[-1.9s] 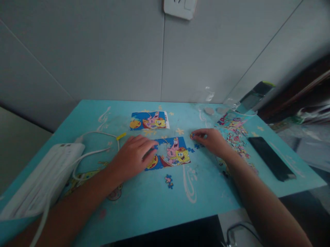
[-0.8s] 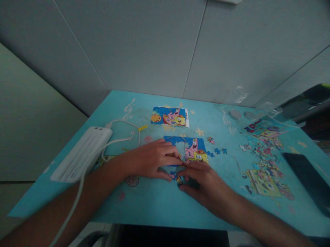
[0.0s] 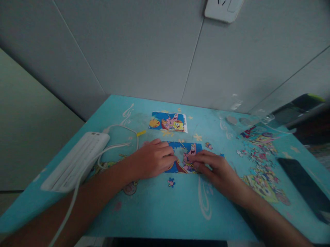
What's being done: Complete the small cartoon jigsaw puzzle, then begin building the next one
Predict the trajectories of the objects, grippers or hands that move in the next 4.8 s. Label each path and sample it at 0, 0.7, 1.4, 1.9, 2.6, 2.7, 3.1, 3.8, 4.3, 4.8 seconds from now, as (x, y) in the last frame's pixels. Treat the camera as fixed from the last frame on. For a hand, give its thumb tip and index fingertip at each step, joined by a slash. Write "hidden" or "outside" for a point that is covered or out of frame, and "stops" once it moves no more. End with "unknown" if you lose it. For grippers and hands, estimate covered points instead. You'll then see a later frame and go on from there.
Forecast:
blue jigsaw piece with yellow markings: (193, 163) (180, 162) (183, 162) (182, 159) (180, 161) (180, 161) (180, 162) (181, 161) (212, 141) (218, 144)
left hand: (173, 164)/(175, 161) (174, 170)/(179, 168) (175, 171)/(179, 168) (180, 160)/(178, 160) (178, 158)/(177, 161) (177, 157)/(174, 160) (175, 161)/(172, 159) (176, 164)/(172, 160) (162, 142)/(163, 140) (166, 149)/(167, 148)
right hand: (196, 166)/(187, 160) (185, 162)/(179, 164) (186, 160)/(180, 159) (185, 160)/(182, 160) (185, 164)/(178, 160) (186, 164)/(179, 161) (187, 163)/(181, 160) (187, 162)/(182, 160) (215, 143)/(212, 140) (221, 144)/(218, 141)

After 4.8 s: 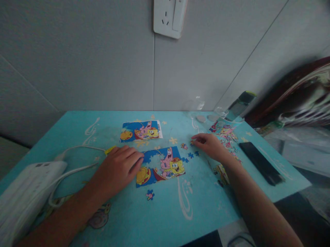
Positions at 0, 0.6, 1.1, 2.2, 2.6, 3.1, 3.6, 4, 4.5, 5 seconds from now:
blue jigsaw piece: (185, 160) (185, 160) (185, 160) (187, 154) (186, 153) (187, 153) (187, 153) (187, 153) (187, 153) (164, 163)
left hand: (142, 160)/(143, 159) (142, 161)/(143, 159) (143, 161)/(144, 159) (144, 162)/(145, 160) (145, 162)/(146, 160) (145, 163)/(146, 161) (146, 163)/(147, 162) (145, 164)/(147, 162) (146, 164)/(147, 162) (149, 166)/(150, 164)
right hand: (195, 142)/(192, 140) (190, 162)/(188, 160) (189, 162)/(186, 161) (188, 157)/(183, 153) (188, 158)/(184, 153) (189, 158)/(187, 154) (190, 156)/(185, 152) (199, 141)/(196, 139) (189, 156)/(188, 153) (169, 170)/(161, 170)

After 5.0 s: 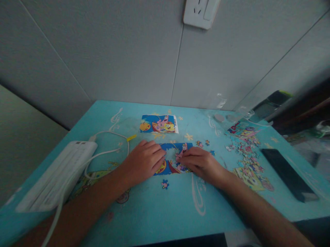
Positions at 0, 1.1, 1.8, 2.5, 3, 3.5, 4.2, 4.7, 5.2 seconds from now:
blue jigsaw piece: (180, 157) (177, 162) (210, 137) stops
blue jigsaw piece: (212, 152) (212, 152) (212, 152) (212, 152) (209, 141) (186, 147) (178, 153) (177, 160) (181, 157)
left hand: (165, 158)/(165, 156) (166, 168)/(169, 165) (165, 165)/(169, 163) (165, 166)/(170, 163) (161, 155)/(165, 153) (161, 152)/(163, 150) (175, 159)/(175, 155) (161, 148)/(163, 147) (158, 151)/(161, 148)
right hand: (185, 165)/(176, 164) (181, 169)/(176, 163) (212, 137)/(211, 136) (212, 155)/(211, 151) (209, 143)/(205, 139) (187, 149)/(183, 143) (180, 154)/(178, 153) (179, 160)/(176, 159) (186, 160)/(180, 158)

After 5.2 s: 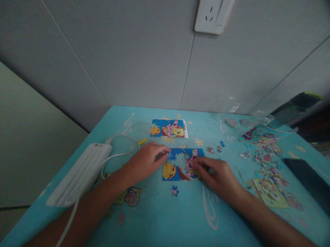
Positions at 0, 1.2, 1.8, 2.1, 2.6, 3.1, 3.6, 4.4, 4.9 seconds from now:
blue jigsaw piece: (192, 163) (181, 157) (177, 154) (176, 154) (177, 155) (179, 157) (176, 160) stops
left hand: (168, 156)/(171, 153) (166, 151)/(164, 152) (170, 157)/(171, 155) (170, 158)/(173, 155) (171, 158)/(173, 156) (167, 156)/(173, 155) (167, 154)/(172, 153) (169, 156)/(171, 155) (171, 160)/(173, 156)
right hand: (196, 167)/(190, 164) (184, 159)/(180, 158) (181, 157)/(177, 154) (183, 156)/(176, 153) (184, 154)/(178, 150) (181, 161)/(180, 158) (178, 167)/(177, 163) (176, 166)/(174, 165) (182, 166)/(175, 165)

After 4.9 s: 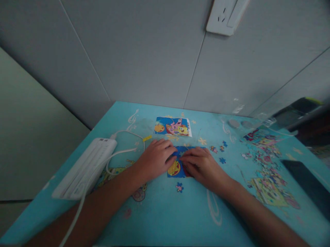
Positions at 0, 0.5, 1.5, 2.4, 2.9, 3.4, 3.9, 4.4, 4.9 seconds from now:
blue jigsaw piece with pink patch: (179, 187) (179, 187) (179, 187) (181, 195) stops
left hand: (176, 158)/(177, 153) (177, 158)/(177, 152) (175, 161)/(178, 162) (174, 162)/(178, 165) stops
right hand: (186, 163)/(179, 163) (189, 166)/(179, 164) (198, 174)/(189, 175) (186, 199)/(181, 194) (215, 150)/(212, 147) (232, 140)/(230, 139) (218, 148)/(214, 147) (220, 146)/(215, 146) (204, 152)/(197, 151)

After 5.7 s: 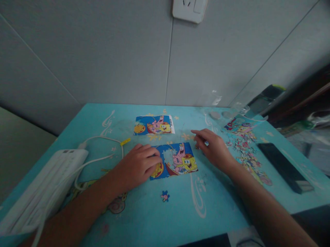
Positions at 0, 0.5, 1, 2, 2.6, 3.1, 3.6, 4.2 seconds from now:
pink jigsaw piece: (197, 146) (184, 152) (180, 156) (181, 160) (176, 157) (171, 157) (179, 157) (178, 158)
right hand: (198, 139)/(190, 133) (189, 151)/(184, 152) (187, 158)/(181, 160) (186, 164)/(182, 158) (184, 157)/(180, 157) (187, 155)/(176, 155) (183, 159)/(182, 158) (180, 161)/(181, 162)

